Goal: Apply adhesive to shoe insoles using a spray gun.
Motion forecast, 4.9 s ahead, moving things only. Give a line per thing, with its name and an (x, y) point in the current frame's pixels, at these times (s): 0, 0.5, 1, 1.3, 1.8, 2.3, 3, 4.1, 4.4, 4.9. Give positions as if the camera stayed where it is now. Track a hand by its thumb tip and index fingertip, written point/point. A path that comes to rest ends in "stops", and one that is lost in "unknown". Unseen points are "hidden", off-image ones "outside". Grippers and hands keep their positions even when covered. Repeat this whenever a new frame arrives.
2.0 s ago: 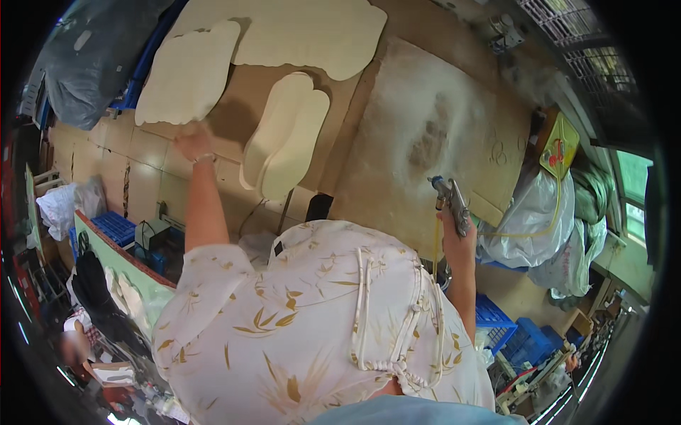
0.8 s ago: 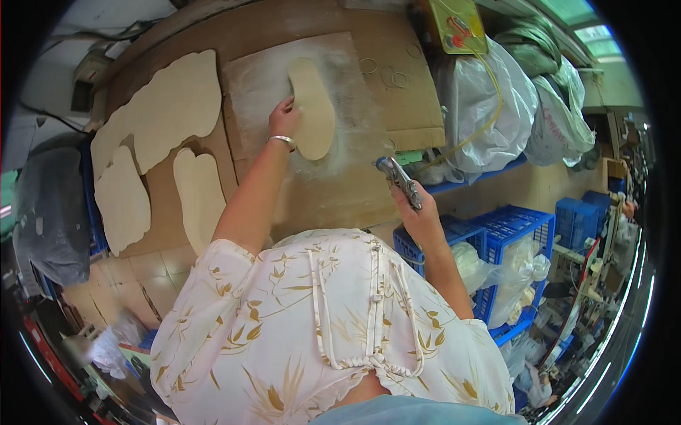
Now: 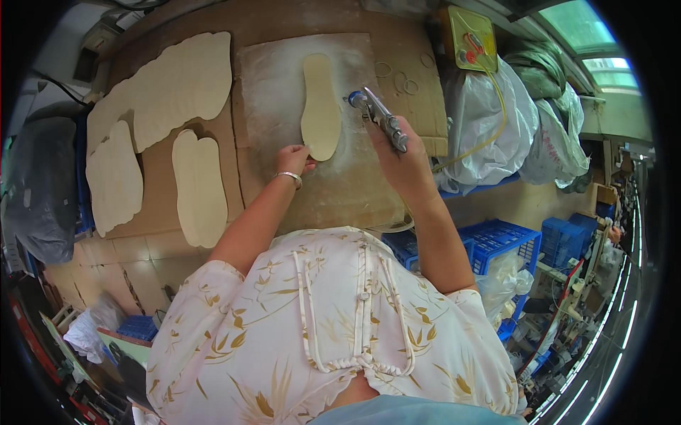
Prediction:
metal spray gun: (381, 117) (388, 120) (391, 128) (395, 130) (400, 130) (391, 147) (395, 162) (392, 194) (392, 193) (399, 195)
right hand: (375, 129)/(384, 132) (379, 132)/(388, 135) (382, 141)/(390, 142) (385, 145)/(392, 143) (390, 144)/(396, 144) (386, 159)/(392, 158) (389, 177)/(396, 173) (389, 208)/(396, 201) (389, 207)/(395, 199) (393, 212)/(400, 205)

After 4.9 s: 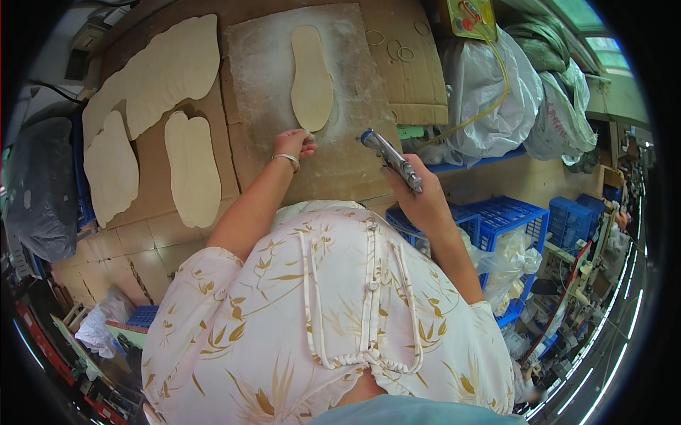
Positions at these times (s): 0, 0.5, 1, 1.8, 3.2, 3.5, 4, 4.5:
metal spray gun: (393, 159) (391, 166) (400, 149) (387, 125) (405, 127) (375, 122) (359, 127) (357, 133)
cream shoe insole: (311, 79) (311, 78) (311, 78) (311, 78) (217, 50) (136, 102) (138, 145) (136, 149)
left hand: (306, 131)/(308, 133) (306, 132)/(307, 132) (306, 133)/(307, 133) (307, 133)/(308, 133) (182, 83)/(186, 80) (112, 150)/(112, 145) (130, 195)/(129, 192) (135, 196)/(134, 193)
right hand: (387, 177)/(394, 170) (388, 182)/(395, 174) (394, 169)/(403, 159) (381, 144)/(388, 138) (400, 142)/(398, 142) (378, 135)/(374, 137) (358, 139)/(361, 141) (358, 144)/(361, 148)

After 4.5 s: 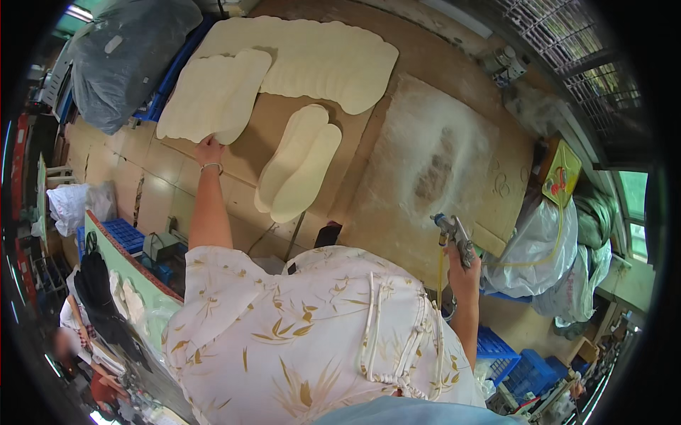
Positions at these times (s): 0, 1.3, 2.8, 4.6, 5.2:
metal spray gun: (456, 237) (480, 265) (498, 214) (496, 227) (488, 238)
cream shoe insole: (243, 98) (271, 108) stops
cream shoe insole: (308, 173) (426, 164) stops
left hand: (212, 137)/(213, 133) (413, 169)/(407, 164) (399, 201)/(397, 204) stops
right hand: (453, 246)/(451, 248) (474, 271)/(474, 265) (488, 220)/(489, 223) (488, 236)/(490, 238) (478, 248)/(481, 246)

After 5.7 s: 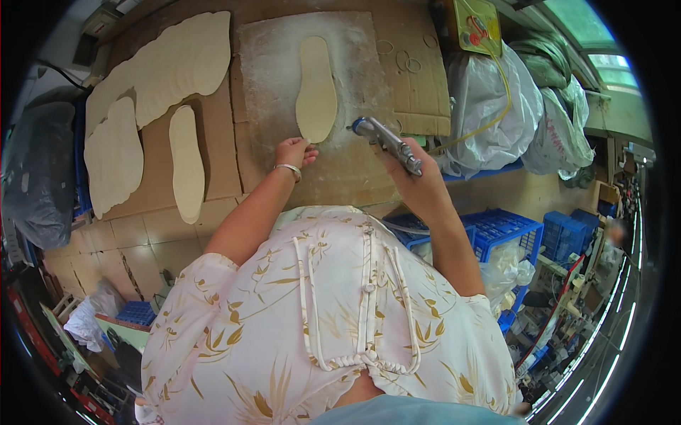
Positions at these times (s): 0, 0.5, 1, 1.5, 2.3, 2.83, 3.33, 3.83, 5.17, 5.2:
metal spray gun: (389, 143) (398, 145) (399, 156) (388, 173) (380, 153) (392, 152) (394, 104) (402, 132) (375, 133) (376, 134)
cream shoe insole: (316, 90) (316, 90) (316, 89) (316, 90) (316, 90) (316, 90) (313, 90) (235, 64) (134, 142) (134, 142)
left hand: (307, 139)/(306, 141) (307, 140)/(306, 141) (309, 142)/(306, 141) (308, 141)/(307, 141) (307, 142)/(307, 141) (306, 141)/(306, 140) (306, 137)/(307, 136) (204, 112)/(207, 105) (212, 185)/(177, 182) (212, 185)/(177, 182)
right hand: (387, 157)/(393, 152) (392, 162)/(397, 156) (395, 170)/(403, 164) (386, 189)/(392, 180) (376, 173)/(382, 164) (387, 169)/(395, 163) (390, 119)/(393, 113) (397, 144)/(396, 142) (375, 146)/(374, 147) (375, 145)/(373, 147)

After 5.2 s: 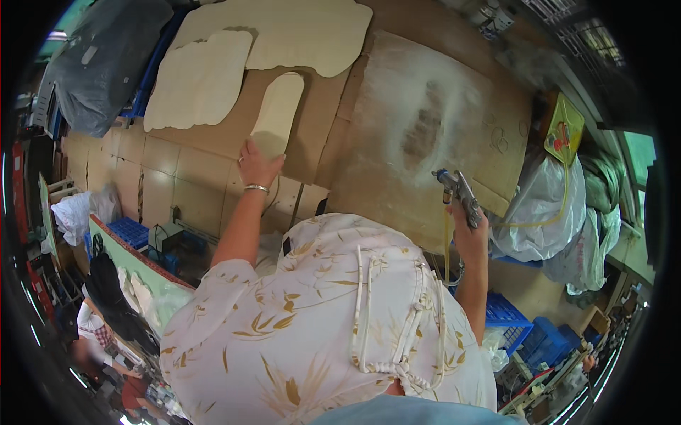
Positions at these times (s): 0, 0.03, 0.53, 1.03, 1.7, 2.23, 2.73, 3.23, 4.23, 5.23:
metal spray gun: (462, 194) (462, 195) (466, 206) (479, 224) (486, 180) (489, 184) (487, 191) (489, 190) (481, 215) (467, 232)
cream shoe insole: (276, 122) (275, 122) (305, 122) (410, 123) stops
left hand: (283, 158)/(249, 138) (283, 158)/(249, 138) (296, 131)/(295, 120) (397, 137)/(394, 134) (391, 161)/(388, 164) stops
right hand: (457, 205)/(454, 204) (458, 204)/(454, 204) (459, 215)/(459, 212) (473, 232)/(472, 226) (480, 189)/(484, 188) (481, 192)/(485, 191) (478, 200)/(483, 199) (480, 198)/(485, 197) (472, 224)/(479, 220) (459, 244)/(466, 236)

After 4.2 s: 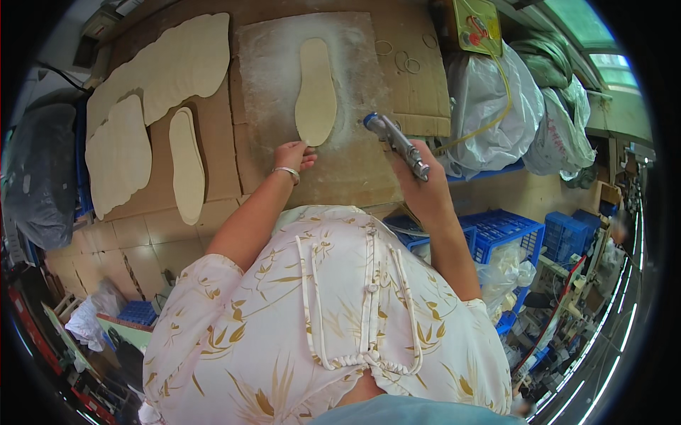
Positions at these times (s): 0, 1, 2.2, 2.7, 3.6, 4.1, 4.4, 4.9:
metal spray gun: (398, 145) (392, 170) (398, 183) (398, 182) (402, 126) (421, 147) (409, 147) (378, 144)
cream shoe insole: (316, 92) (316, 92) (316, 93) (315, 92) (316, 92) (319, 81) (228, 60) (138, 138)
left hand: (305, 142)/(307, 144) (305, 143)/(307, 146) (306, 145)/(307, 146) (306, 144)/(306, 145) (305, 142)/(307, 143) (301, 114)/(303, 110) (185, 109)/(190, 102) (137, 178)/(136, 174)
right hand: (391, 159)/(400, 150) (388, 186)/(395, 174) (396, 199)/(403, 187) (394, 200)/(401, 189) (396, 142)/(403, 134) (418, 159)/(412, 160) (405, 164)/(403, 158) (375, 158)/(375, 153)

